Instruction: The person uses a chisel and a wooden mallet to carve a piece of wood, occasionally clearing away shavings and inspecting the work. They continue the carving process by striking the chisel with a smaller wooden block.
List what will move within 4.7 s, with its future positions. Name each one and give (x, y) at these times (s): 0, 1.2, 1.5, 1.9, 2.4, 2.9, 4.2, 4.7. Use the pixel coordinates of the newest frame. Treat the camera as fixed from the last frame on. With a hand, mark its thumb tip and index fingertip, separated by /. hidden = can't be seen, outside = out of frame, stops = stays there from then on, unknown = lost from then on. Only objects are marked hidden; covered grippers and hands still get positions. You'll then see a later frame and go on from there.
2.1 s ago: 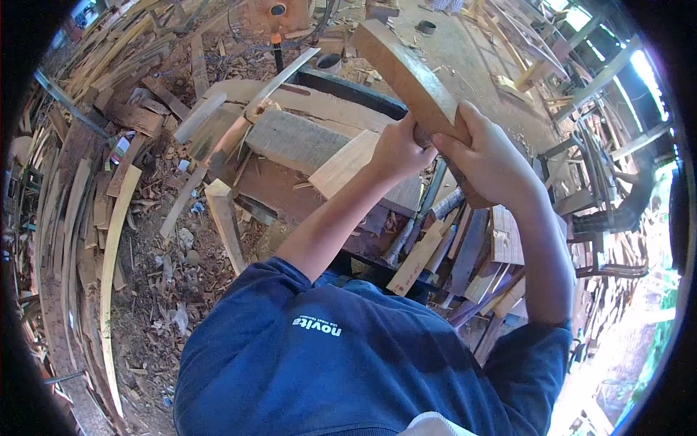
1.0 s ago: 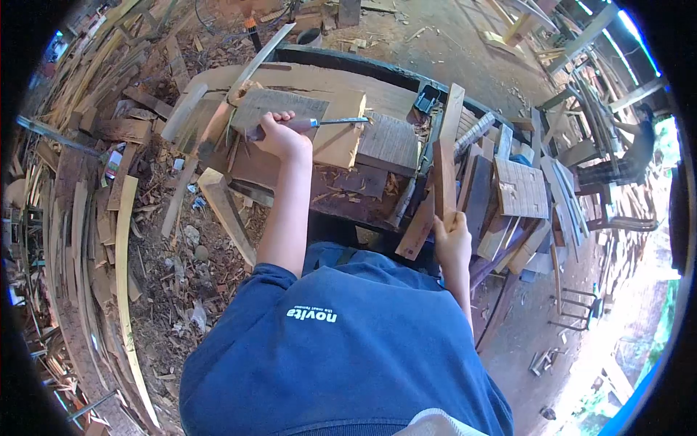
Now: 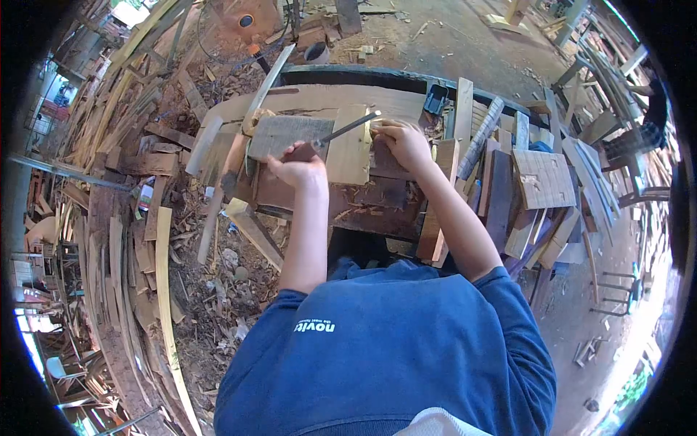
wood-handled chisel: (321, 143) (348, 123) stops
pale wooden board with chiseled edge: (351, 147) (351, 147) (351, 147) (351, 147) (351, 147) (351, 147) (364, 151) (367, 151)
left hand: (265, 158)/(285, 155) (300, 114)/(311, 119) (302, 112)/(307, 118) (301, 111)/(307, 119) (301, 111)/(303, 119) (303, 109)/(307, 117) stops
right hand: (383, 135)/(381, 128) (391, 140)/(392, 131) (403, 135)/(394, 129) (385, 172)/(385, 151) (399, 159)/(399, 156) (387, 137)/(388, 135) (391, 137)/(385, 117) (387, 139)/(372, 104)

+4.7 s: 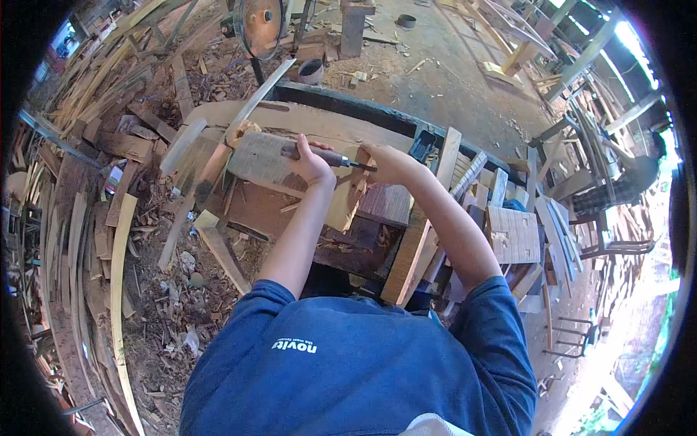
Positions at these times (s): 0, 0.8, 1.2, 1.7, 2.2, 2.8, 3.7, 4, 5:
right hand: (371, 182)/(363, 143) (372, 177)/(357, 148) (371, 180)/(355, 147) (374, 178)/(378, 146) (373, 188)/(375, 173) stops

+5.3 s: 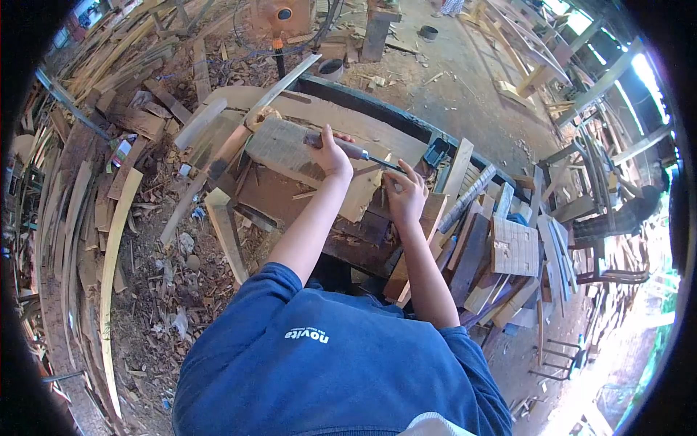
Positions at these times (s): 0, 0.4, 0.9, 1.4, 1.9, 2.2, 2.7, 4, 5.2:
wood-handled chisel: (359, 153) (359, 156) (348, 147) (370, 131) (380, 133) (383, 127) (386, 125) (420, 124) (422, 120)
long brown wooden striking block: (416, 249) (416, 249) (416, 249) (424, 246) (426, 246) (425, 245) (425, 245) (466, 127) (498, 141)
left hand: (324, 125)/(323, 132) (322, 128)/(323, 136) (325, 111)/(323, 119) (391, 125)/(381, 123) (397, 121)/(391, 123) (402, 124)/(391, 122) (403, 123)/(393, 120) (433, 123)/(422, 113) (436, 126)/(421, 115)
right hand: (387, 179)/(390, 173) (394, 214)/(396, 211) (405, 266)/(432, 252) (401, 272)/(434, 252) (400, 271)/(431, 252) (399, 273)/(430, 254) (399, 273)/(429, 254) (463, 157)/(479, 132) (477, 152)/(467, 140)

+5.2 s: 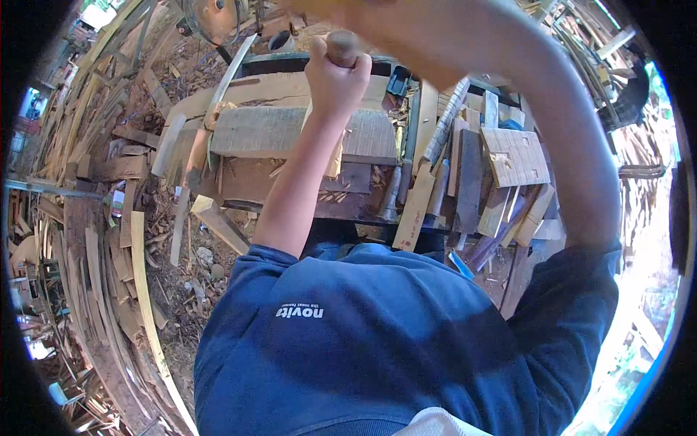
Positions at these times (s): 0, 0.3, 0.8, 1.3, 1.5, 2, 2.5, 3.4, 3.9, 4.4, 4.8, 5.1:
wood-handled chisel: (343, 50) (344, 53) (345, 57) (337, 60) (337, 52) (338, 57) (320, 64) (287, 112) (301, 117) (305, 118) (365, 71) (340, 80)
long brown wooden striking block: (387, 24) (324, 30) (359, 35) (335, 41) (395, 45) (410, 58) (400, 54) (415, 173) (410, 169) stops
small dark blue plastic container: (399, 81) (399, 81) (399, 81) (399, 81) (399, 81) (399, 81) (399, 81) (399, 81) (398, 78) (436, 101) stops
left hand: (361, 50)/(339, 46) (363, 52)/(343, 47) (363, 54)/(338, 51) (358, 53)/(336, 47) (355, 54)/(332, 46) (360, 55)/(338, 47) (335, 55)/(317, 53) (259, 90)/(257, 101) (307, 101)/(286, 98) (312, 100)/(291, 95) (371, 67)/(364, 68) (351, 56)/(345, 53)
right hand: (368, 48)/(368, 44) (340, 45)/(357, 41) (364, 40)/(370, 43) (352, 49)/(370, 48) (379, 21)/(386, 47) (373, 56)/(390, 60) (384, 54)/(386, 48) (414, 195)/(435, 188) (398, 95)/(397, 93) (429, 118)/(431, 110) (380, 135)/(381, 128) (365, 138)/(366, 129)

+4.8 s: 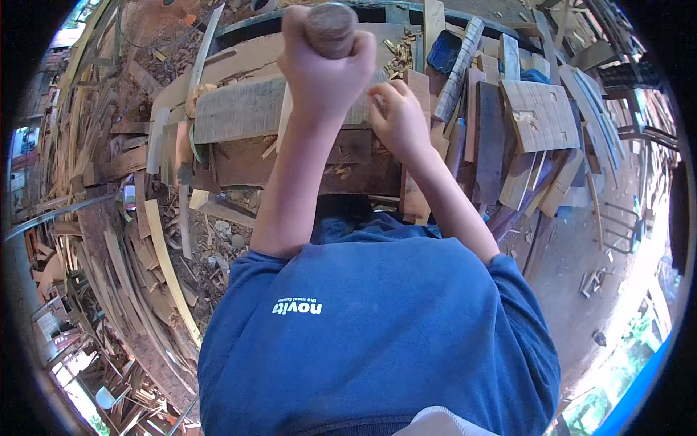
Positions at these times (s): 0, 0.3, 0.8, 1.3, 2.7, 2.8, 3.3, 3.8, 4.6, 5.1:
wood-handled chisel: (331, 33) (305, 48) (264, 99) (228, 108) (241, 93) (238, 93) (223, 102) (235, 108) (222, 110) (268, 79)
pale wooden board with chiseled edge: (292, 112) (292, 112) (292, 112) (307, 107) (315, 109) (312, 111) (300, 112) (313, 110) (273, 133) (273, 133)
left hand: (340, 25)/(327, 30) (314, 13)/(303, 12) (224, 84)/(215, 90) (214, 82)/(196, 89) (272, 71)/(254, 76) (269, 71)/(251, 78) (248, 77)/(228, 84) (254, 80)/(238, 88) (238, 77)/(220, 87) (303, 73)/(282, 79)
right hand: (376, 101)/(376, 92) (358, 106)/(358, 95) (341, 101)/(344, 88) (363, 100)/(349, 89) (354, 97)/(358, 88) (344, 107)/(348, 89) (341, 109)/(345, 103) (354, 102)/(343, 96) (377, 165)/(371, 161) (381, 167)/(376, 164)

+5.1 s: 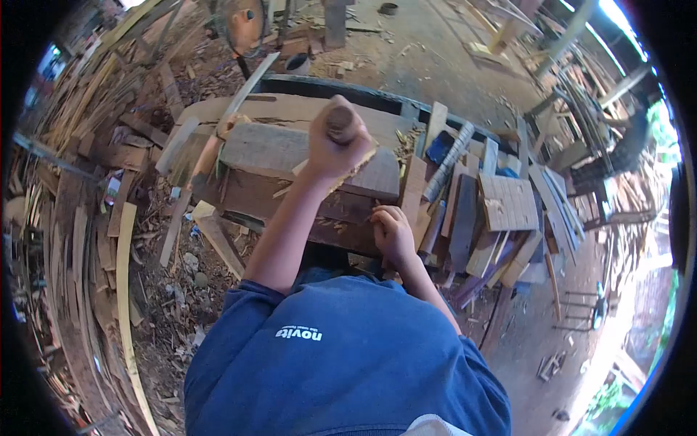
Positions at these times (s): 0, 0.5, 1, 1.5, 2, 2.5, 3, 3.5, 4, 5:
wood-handled chisel: (342, 124) (342, 119) (360, 109) (384, 114) (391, 117) (368, 109) (366, 109) (365, 109) (344, 118) (302, 157)
long brown wooden striking block: (411, 202) (411, 202) (406, 215) (408, 218) (516, 111) (511, 97) (509, 94) (465, 94) (385, 110) (443, 233)
left hand: (363, 130)/(352, 127) (358, 120)/(352, 121) (375, 111)/(369, 112) (398, 123)/(390, 115) (402, 126)/(395, 117) (387, 117)/(376, 111) (376, 115)/(375, 111) (382, 118)/(377, 106) (366, 113)/(361, 101) (273, 134)/(271, 143)
right hand: (379, 223)/(375, 220) (377, 226)/(374, 222) (393, 231)/(409, 208) (404, 238)/(405, 225) (503, 113)/(514, 71) (440, 99)/(434, 51) (434, 102)/(431, 80) (436, 53)/(422, 63) (399, 142)/(393, 93) (438, 270)/(454, 242)

